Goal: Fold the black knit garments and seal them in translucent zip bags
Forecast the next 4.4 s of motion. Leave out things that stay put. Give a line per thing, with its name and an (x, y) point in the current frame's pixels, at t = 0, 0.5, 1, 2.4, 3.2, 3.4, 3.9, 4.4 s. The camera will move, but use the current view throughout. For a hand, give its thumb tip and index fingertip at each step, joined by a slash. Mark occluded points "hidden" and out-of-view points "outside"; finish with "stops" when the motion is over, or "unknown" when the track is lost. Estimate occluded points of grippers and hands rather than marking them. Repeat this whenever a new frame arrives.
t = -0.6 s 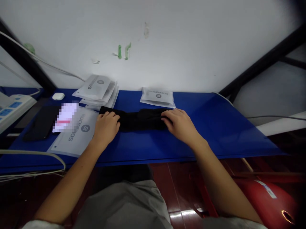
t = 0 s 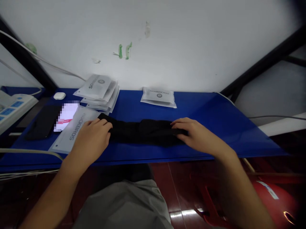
black knit garment: (142, 131) (142, 124) (141, 125) (139, 122) (140, 130) (140, 130) (140, 131) (140, 132)
left hand: (107, 131)/(111, 131) (125, 117)/(124, 108) (125, 143)/(125, 133) (121, 137)/(121, 135) (130, 145)/(123, 127) (128, 145)/(123, 126) (127, 146)/(125, 129) (111, 162)/(119, 159)
right hand: (178, 133)/(171, 133) (164, 114)/(163, 106) (165, 131)/(169, 134) (150, 133)/(149, 128) (148, 136)/(152, 120) (148, 137)/(152, 122) (151, 136)/(150, 123) (156, 161)/(146, 153)

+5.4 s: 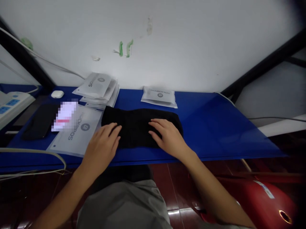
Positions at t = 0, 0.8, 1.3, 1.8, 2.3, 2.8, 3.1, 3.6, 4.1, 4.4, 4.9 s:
black knit garment: (140, 128) (140, 127) (141, 127) (142, 128) (141, 137) (142, 130) (142, 127) (140, 128) (144, 125) (142, 125) (144, 128)
left hand: (119, 136)/(121, 126) (121, 145)/(125, 135) (132, 143)/(128, 130) (112, 142)/(119, 136) (105, 155)/(115, 152) (110, 125)/(112, 119) (125, 135)/(122, 123) (127, 133)/(123, 120) (131, 141)/(130, 128) (114, 135)/(114, 127) (120, 143)/(123, 136)
right hand: (151, 130)/(147, 123) (156, 142)/(147, 134) (156, 136)/(149, 131) (163, 144)/(152, 135) (166, 152)/(154, 145) (166, 122)/(159, 116) (155, 133)/(156, 121) (153, 132)/(156, 120) (159, 126)/(160, 115) (147, 124)/(145, 115) (143, 132)/(140, 127)

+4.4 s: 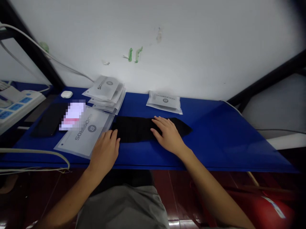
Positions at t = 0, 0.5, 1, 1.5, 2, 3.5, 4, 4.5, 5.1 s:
black knit garment: (146, 130) (149, 133) (152, 133) (151, 139) (150, 136) (144, 133) (145, 132) (146, 133) (140, 135)
left hand: (118, 137)/(119, 130) (124, 146)/(128, 139) (119, 136)/(122, 138) (118, 136)/(121, 137) (131, 143)/(134, 139) (114, 143)/(108, 139) (116, 133)/(108, 136) (117, 136)/(115, 134) (107, 132)/(101, 122)
right hand: (152, 128)/(150, 120) (147, 136)/(145, 131) (130, 127)/(126, 123) (129, 138)/(127, 140) (154, 125)/(153, 119) (159, 132)/(158, 123) (160, 132)/(158, 124) (160, 132)/(159, 125) (169, 128)/(167, 122)

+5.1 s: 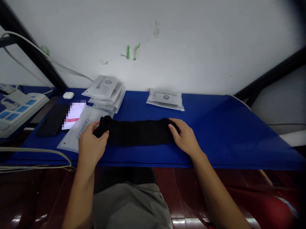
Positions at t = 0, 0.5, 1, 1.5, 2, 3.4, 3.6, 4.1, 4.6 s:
black knit garment: (140, 132) (149, 131) (149, 131) (150, 132) (148, 131) (144, 131) (144, 132) (137, 131) (138, 131)
left hand: (107, 130)/(100, 121) (137, 133)/(140, 120) (142, 138)/(136, 121) (149, 143)/(149, 128) (141, 133)/(138, 121) (129, 132)/(116, 123) (125, 134)/(117, 133) (112, 132)/(108, 130) (117, 132)/(115, 133)
right hand: (169, 125)/(167, 119) (167, 128)/(165, 123) (167, 128)/(163, 124) (167, 128)/(163, 124) (163, 130)/(161, 125) stops

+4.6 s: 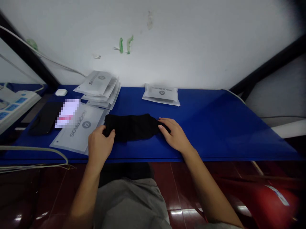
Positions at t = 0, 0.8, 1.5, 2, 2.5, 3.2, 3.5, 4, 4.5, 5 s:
black knit garment: (133, 127) (143, 124) (146, 128) (138, 128) (138, 128) (137, 128) (138, 128) (159, 127) (167, 128) (168, 128)
translucent zip bag: (80, 127) (80, 127) (80, 127) (80, 127) (80, 127) (80, 127) (79, 127) (122, 124) (136, 112) (133, 114)
left hand: (113, 129)/(111, 130) (133, 122)/(141, 118) (140, 119)/(140, 109) (134, 128)/(133, 116) (134, 129)/(132, 116) (101, 130)/(99, 128) (97, 129)/(98, 130) (129, 134)/(132, 135) (138, 117)/(139, 120) (128, 120)/(131, 122)
right hand: (159, 125)/(156, 120) (157, 130)/(154, 122) (155, 128)/(152, 115) (142, 134)/(140, 120) (142, 134)/(140, 120) (138, 133)/(134, 118) (134, 133)/(131, 123) (156, 129)/(154, 121) (150, 126)/(144, 119) (147, 124)/(143, 124)

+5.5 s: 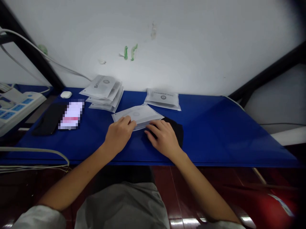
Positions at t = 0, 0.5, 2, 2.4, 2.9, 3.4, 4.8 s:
black knit garment: (169, 132) (164, 130) (147, 148) (145, 147) (144, 152) (142, 151) (137, 130)
translucent zip bag: (137, 116) (133, 113) (131, 113) (132, 112) (132, 113) (133, 114) (128, 113)
left hand: (134, 124)/(132, 127) (125, 122)/(131, 119) (128, 123)/(130, 122) (129, 123)/(129, 122) (128, 123)/(129, 123) (129, 122)/(130, 122) (126, 123)/(128, 124)
right hand: (147, 130)/(145, 127) (161, 138)/(159, 128) (155, 164)/(142, 144) (158, 159)/(140, 140) (155, 164)/(138, 146) (150, 154)/(137, 149) (141, 126)/(130, 120)

